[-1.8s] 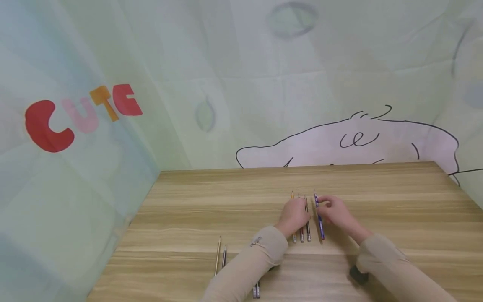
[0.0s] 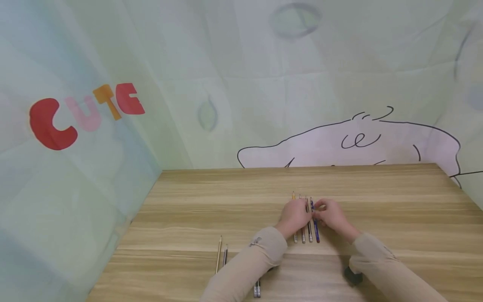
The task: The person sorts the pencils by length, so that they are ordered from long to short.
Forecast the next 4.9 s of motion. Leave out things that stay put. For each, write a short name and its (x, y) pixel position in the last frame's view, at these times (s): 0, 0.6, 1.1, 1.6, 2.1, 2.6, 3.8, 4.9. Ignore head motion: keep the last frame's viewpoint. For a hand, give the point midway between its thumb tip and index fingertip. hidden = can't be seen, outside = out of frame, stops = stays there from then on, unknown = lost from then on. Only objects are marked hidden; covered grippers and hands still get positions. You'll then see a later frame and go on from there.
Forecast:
shorter gold pencil: (255, 291) (255, 291) (255, 291) (255, 291) (255, 291) (255, 291) (243, 274) (243, 273)
left hand: (301, 212) (289, 204) (253, 202) (227, 208) (209, 223) (208, 239) (209, 254) (212, 257)
right hand: (303, 210) (306, 195) (301, 192) (289, 199) (264, 222) (247, 246) (237, 257) (234, 260)

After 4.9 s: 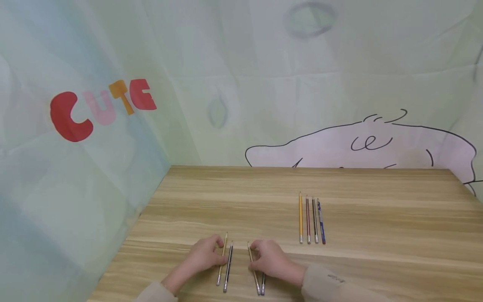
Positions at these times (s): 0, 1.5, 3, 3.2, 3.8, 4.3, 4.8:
gold pencil: (223, 258) (222, 258) (236, 243) (243, 238) (264, 233) (271, 238) (278, 237)
shorter gold pencil: (254, 268) (255, 265) (264, 244) (268, 239) (274, 232) (278, 236) (286, 238)
left hand: (218, 253) (218, 252) (229, 236) (236, 232) (256, 229) (264, 230) (271, 231)
right hand: (240, 256) (242, 256) (252, 236) (256, 231) (264, 223) (267, 226) (274, 228)

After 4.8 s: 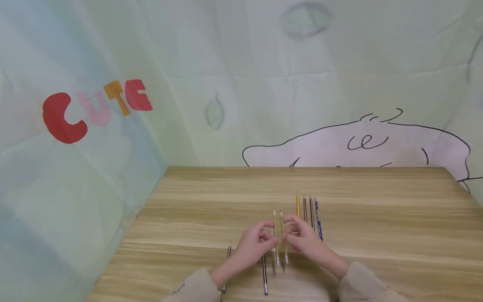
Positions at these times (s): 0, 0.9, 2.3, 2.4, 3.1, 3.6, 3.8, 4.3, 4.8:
gold pencil: (276, 237) (314, 217) (332, 219) (331, 220) (328, 220) stops
shorter gold pencil: (284, 237) (331, 228) (348, 225) (348, 226) (348, 225) (349, 223) (348, 219) (340, 220) (335, 222)
left hand: (269, 231) (301, 215) (321, 211) (321, 211) (318, 221) stops
right hand: (272, 228) (315, 218) (333, 218) (333, 218) (335, 218) (336, 214) (334, 210) (326, 210) (321, 213)

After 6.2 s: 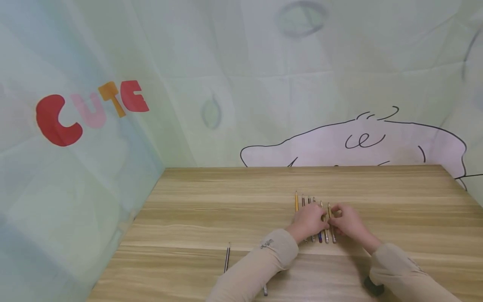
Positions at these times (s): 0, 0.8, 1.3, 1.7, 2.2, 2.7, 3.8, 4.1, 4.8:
dark blue striped pencil: (227, 260) (227, 260) (227, 260) (227, 260) (227, 260) (227, 260) (225, 270) stops
short black pencil: (266, 291) (266, 291) (266, 291) (266, 291) (266, 291) (266, 291) (263, 272) (263, 272) (267, 271)
left hand: (316, 222) (302, 216) (267, 207) (247, 210) (228, 218) (222, 232) (221, 259) stops
right hand: (320, 215) (324, 212) (317, 203) (307, 203) (279, 225) (264, 244) (250, 260) stops

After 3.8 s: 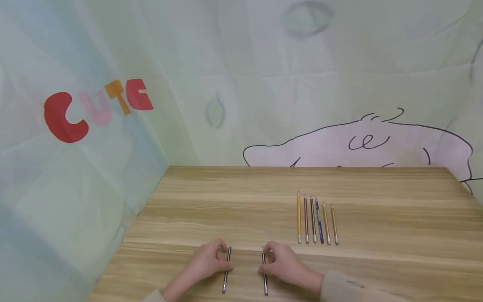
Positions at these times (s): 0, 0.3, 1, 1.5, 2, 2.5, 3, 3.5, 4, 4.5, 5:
dark blue striped pencil: (227, 268) (227, 267) (227, 267) (228, 265) (238, 251) (248, 240) (260, 240) (264, 243) (268, 243) (287, 240) (313, 231)
short black pencil: (265, 270) (264, 270) (268, 269) (270, 269) (271, 252) (270, 239) (270, 240) (270, 242) (275, 242) (293, 241) (322, 235)
left hand: (223, 257) (223, 259) (222, 260) (222, 256) (232, 242) (241, 233) (253, 233) (258, 235) (261, 236) (279, 233) (305, 226)
right hand: (251, 259) (250, 259) (252, 259) (253, 259) (257, 243) (260, 231) (260, 231) (261, 233) (264, 234) (281, 232) (310, 227)

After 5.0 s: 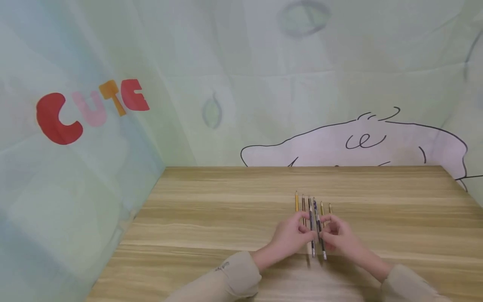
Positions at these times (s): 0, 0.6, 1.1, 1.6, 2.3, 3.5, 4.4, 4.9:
dark blue striped pencil: (312, 232) (326, 220) (337, 218) (339, 221) stops
short black pencil: (321, 236) (347, 226) (357, 217) (359, 218) (360, 219) (350, 219) (346, 225) (346, 224)
left hand: (303, 225) (316, 212) (327, 211) (329, 212) (332, 218) stops
right hand: (308, 227) (335, 215) (345, 207) (346, 208) (348, 208) (337, 211) (334, 217) (334, 218)

